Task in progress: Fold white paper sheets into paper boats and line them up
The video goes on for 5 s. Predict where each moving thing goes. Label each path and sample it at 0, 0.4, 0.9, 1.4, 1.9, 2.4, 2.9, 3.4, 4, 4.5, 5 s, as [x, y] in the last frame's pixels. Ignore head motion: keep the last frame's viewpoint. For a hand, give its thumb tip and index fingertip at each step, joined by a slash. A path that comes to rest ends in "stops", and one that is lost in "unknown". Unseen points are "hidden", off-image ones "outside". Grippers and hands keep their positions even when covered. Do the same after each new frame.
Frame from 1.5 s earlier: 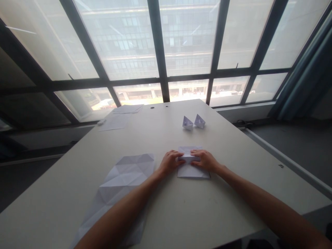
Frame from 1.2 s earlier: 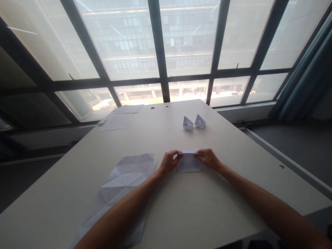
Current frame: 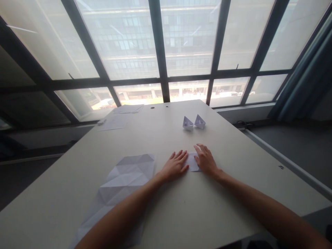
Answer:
left hand: [189, 166]/[189, 154] [188, 165]/[189, 153] [187, 165]/[180, 151] stops
right hand: [195, 155]/[193, 147] [188, 163]/[188, 152] [194, 160]/[197, 149] [196, 159]/[198, 150] [192, 161]/[187, 153] [189, 165]/[186, 152] unknown

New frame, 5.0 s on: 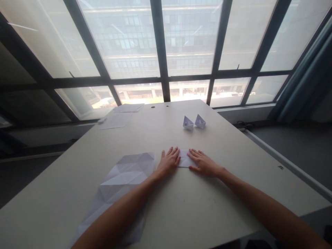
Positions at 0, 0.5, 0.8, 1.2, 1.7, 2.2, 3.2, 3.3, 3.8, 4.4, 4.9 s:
white folded paper sheet: [186, 159] [187, 159] [187, 158] [189, 158] [193, 154] [191, 159] [187, 163] [187, 163] [187, 165] stops
left hand: [180, 157]/[180, 149] [180, 157]/[181, 150] [180, 157]/[181, 150] [177, 151]/[179, 152] [187, 162]/[191, 160] [182, 158]/[180, 162] [184, 162]/[185, 151] [183, 161]/[185, 151] [183, 161]/[185, 152] [184, 161]/[186, 152] [183, 162]/[187, 153]
right hand: [190, 168]/[187, 153] [190, 168]/[188, 153] [191, 167]/[188, 155] [193, 155]/[191, 157] [205, 145]/[204, 149] [201, 155]/[201, 153] [192, 166]/[186, 158] [191, 169]/[186, 158] [189, 176]/[186, 157] [187, 181]/[184, 161] [187, 167]/[191, 154]

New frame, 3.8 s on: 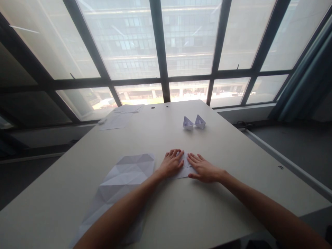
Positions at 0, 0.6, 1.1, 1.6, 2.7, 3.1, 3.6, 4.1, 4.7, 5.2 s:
right hand: [189, 176]/[186, 157] [187, 181]/[184, 162] [187, 167]/[191, 155] [192, 165]/[188, 154] [185, 170]/[182, 158] [186, 168]/[184, 157] [187, 167]/[190, 154] [194, 162]/[193, 153] [192, 164]/[186, 155] [187, 169]/[184, 157]

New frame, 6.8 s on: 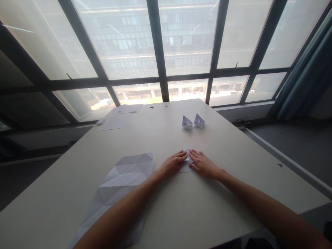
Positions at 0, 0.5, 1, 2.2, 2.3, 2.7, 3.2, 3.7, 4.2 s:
left hand: [185, 161]/[191, 155] [186, 164]/[192, 158] [187, 168]/[194, 164] [188, 165]/[186, 153] [187, 164]/[184, 151] [183, 159]/[175, 149] [190, 165]/[192, 160] [184, 163]/[187, 159] [183, 161]/[187, 160]
right hand: [189, 165]/[188, 152] [192, 162]/[188, 153] [192, 158]/[187, 156] [191, 159]/[188, 149] [191, 159]/[189, 149] [191, 159]/[190, 150] [194, 157]/[194, 152] [194, 158]/[191, 158] [193, 160]/[193, 161]

